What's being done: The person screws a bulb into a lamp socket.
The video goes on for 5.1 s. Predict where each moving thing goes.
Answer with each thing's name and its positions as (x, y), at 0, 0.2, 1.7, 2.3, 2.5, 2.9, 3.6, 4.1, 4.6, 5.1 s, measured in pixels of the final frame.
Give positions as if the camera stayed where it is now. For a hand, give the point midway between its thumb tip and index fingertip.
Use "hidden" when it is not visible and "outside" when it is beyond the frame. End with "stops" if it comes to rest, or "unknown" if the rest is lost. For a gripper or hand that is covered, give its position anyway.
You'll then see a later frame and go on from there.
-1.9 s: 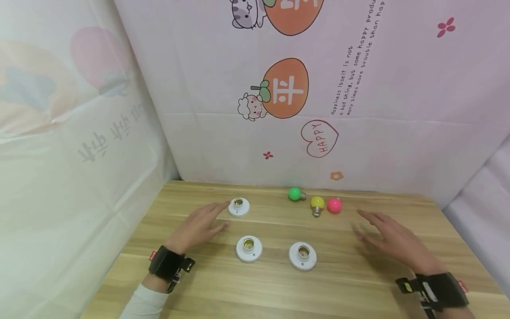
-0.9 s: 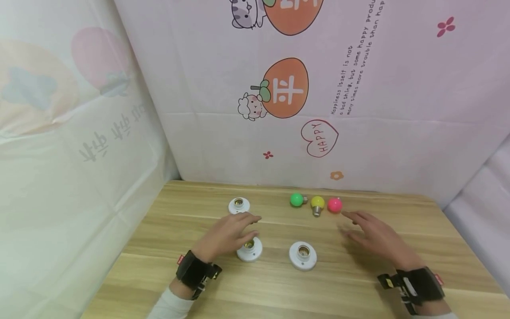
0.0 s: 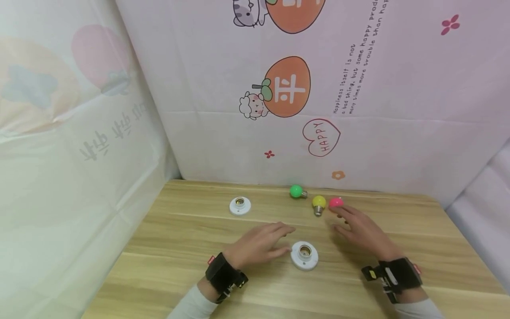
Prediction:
left hand: (297, 239) (301, 242) (314, 251) (314, 255) (313, 258) (311, 260) (311, 262) (310, 259) stops
right hand: (336, 218) (334, 216) (323, 204) (322, 204) (322, 205) (321, 206) (323, 209) (322, 212) stops

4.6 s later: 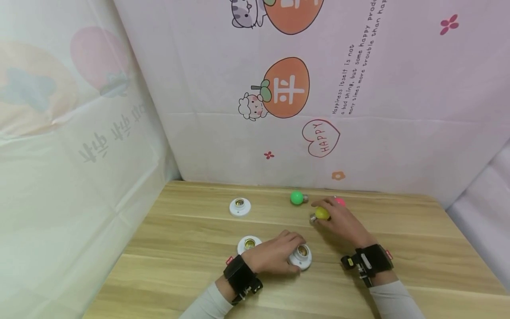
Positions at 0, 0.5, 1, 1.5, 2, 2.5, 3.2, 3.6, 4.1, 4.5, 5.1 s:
yellow light bulb: (321, 214) (320, 214) (318, 213) (317, 212) (318, 212) (318, 212) (319, 211) (316, 212) (315, 212) (311, 214) (308, 216)
white lamp socket: (301, 255) (300, 255) (297, 251) (296, 245) (296, 239) (293, 232) (289, 225) (287, 220) stops
left hand: (308, 257) (308, 258) (306, 256) (304, 249) (306, 243) (303, 235) (299, 229) (298, 223) stops

